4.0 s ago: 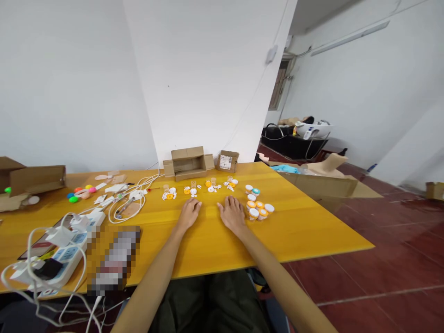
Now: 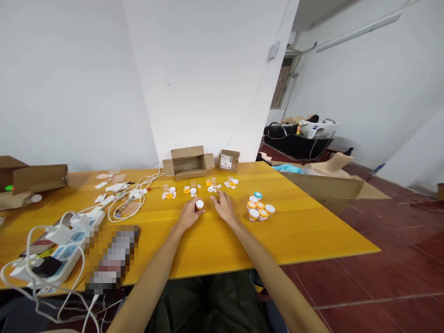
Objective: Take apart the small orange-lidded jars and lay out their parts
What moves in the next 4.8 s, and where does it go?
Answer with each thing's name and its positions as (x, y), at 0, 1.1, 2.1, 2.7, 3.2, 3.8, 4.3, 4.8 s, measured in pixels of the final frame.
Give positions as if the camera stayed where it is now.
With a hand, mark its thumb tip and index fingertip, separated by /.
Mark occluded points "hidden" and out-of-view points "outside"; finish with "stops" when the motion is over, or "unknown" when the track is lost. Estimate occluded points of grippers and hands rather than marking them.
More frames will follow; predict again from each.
orange jar lid: (200, 203) (201, 203) (205, 204) (204, 206) (204, 210) (205, 211) (204, 210) (203, 208)
left hand: (203, 211)/(202, 205) (202, 209)/(203, 208) (206, 209)/(201, 202) (200, 197)/(199, 205) (201, 198)/(198, 209) (205, 203)/(198, 213) (204, 208)/(203, 209) (204, 209)/(202, 210)
right hand: (209, 197)/(211, 193) (197, 206)/(200, 205) (202, 206)/(204, 203) (200, 211)/(204, 205) (199, 215)/(203, 209) (198, 216)/(204, 212) (199, 215)/(203, 210) (202, 216)/(202, 211)

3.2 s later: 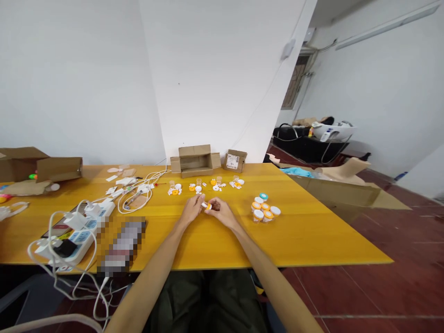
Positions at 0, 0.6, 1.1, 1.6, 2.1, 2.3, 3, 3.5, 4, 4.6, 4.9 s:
cluster of small lidded jars: (264, 209) (264, 209) (264, 209) (264, 209) (264, 213) (264, 214) (266, 218) (269, 216) stops
left hand: (206, 195)/(203, 205) (209, 200)/(202, 210) (209, 205)/(207, 207) (208, 206)/(207, 207) (207, 207)/(205, 207) (207, 208)/(205, 208) (208, 209)/(206, 208) (207, 200)/(202, 203) stops
right hand: (203, 211)/(208, 206) (202, 213)/(208, 209) (203, 212)/(207, 207) (206, 213)/(206, 209) (233, 199)/(239, 198) (245, 195)/(252, 200) (258, 209)/(251, 204) (204, 214)/(203, 206) (204, 209)/(206, 207) stops

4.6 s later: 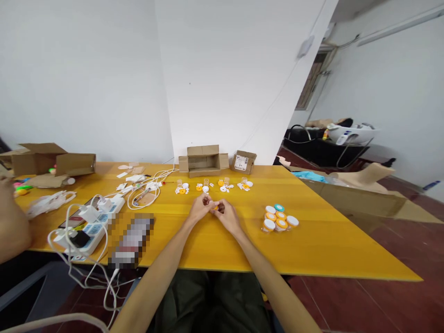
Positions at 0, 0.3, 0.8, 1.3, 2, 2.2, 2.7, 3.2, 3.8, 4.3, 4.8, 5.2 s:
small clear jar body: (212, 204) (212, 203) (212, 203) (212, 204) (207, 201) (206, 201) (191, 195) (193, 197) (195, 200) stops
orange jar lid: (216, 207) (217, 206) (217, 205) (217, 206) (222, 200) (220, 201) (218, 203) (219, 202) (219, 204) (218, 204) (218, 203) (221, 203)
left hand: (218, 203)/(213, 202) (217, 202)/(216, 200) (216, 201)/(216, 200) (214, 200)/(214, 200) (208, 204)/(210, 202) (206, 204)/(209, 200) (199, 202)/(202, 197) (214, 202)/(217, 201) (216, 205)/(216, 204) (215, 205)/(216, 204) (215, 203)/(216, 203) (213, 201)/(214, 199)
right hand: (209, 208)/(214, 208) (210, 207)/(215, 206) (210, 208)/(214, 205) (209, 207)/(213, 205) (215, 201)/(219, 200) (214, 202)/(218, 201) (212, 205)/(216, 202) (215, 205)/(217, 201) (215, 206)/(215, 202) (211, 206)/(213, 205) (213, 207)/(214, 204) (217, 206)/(219, 201)

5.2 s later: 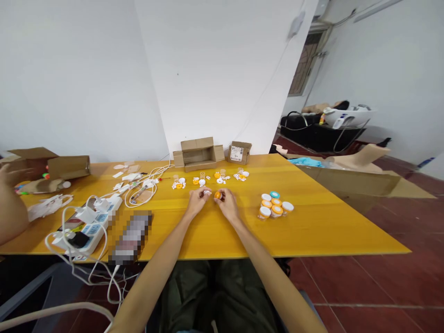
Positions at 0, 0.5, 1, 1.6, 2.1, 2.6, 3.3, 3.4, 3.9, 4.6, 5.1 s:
left hand: (210, 193)/(211, 192) (212, 193)/(209, 191) (213, 193)/(212, 190) (213, 191)/(214, 191) (213, 191)/(214, 192) (213, 192)/(216, 191) (212, 195)/(215, 200) (210, 196)/(213, 200) (201, 196)/(207, 193) (212, 190)/(213, 189) (217, 193)/(215, 191)
right hand: (214, 199)/(216, 194) (215, 194)/(217, 192) (211, 193)/(210, 197) (211, 193)/(213, 202) (211, 193)/(211, 203) (211, 193)/(212, 203) (214, 191)/(213, 200) (214, 191)/(215, 200) (211, 193)/(214, 199) (211, 194)/(210, 198) (214, 191)/(215, 201)

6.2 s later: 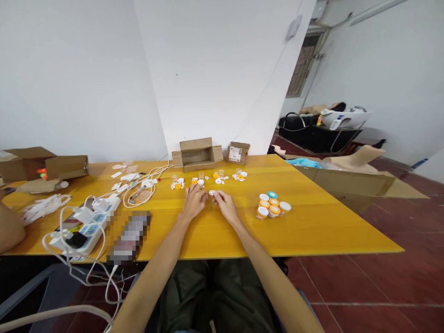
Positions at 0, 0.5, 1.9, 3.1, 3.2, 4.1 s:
white plastic lid insert: (212, 192) (204, 198) hidden hidden hidden hidden
left hand: (204, 196)/(208, 198) (199, 193)/(202, 191) (202, 198)/(205, 200) (190, 198)/(191, 190) (189, 197)/(189, 191) (203, 209)/(207, 196)
right hand: (212, 191)/(211, 200) (205, 204)/(203, 206) (211, 202)/(207, 196) (203, 209)/(202, 203) (203, 209)/(201, 203) (204, 205)/(202, 200)

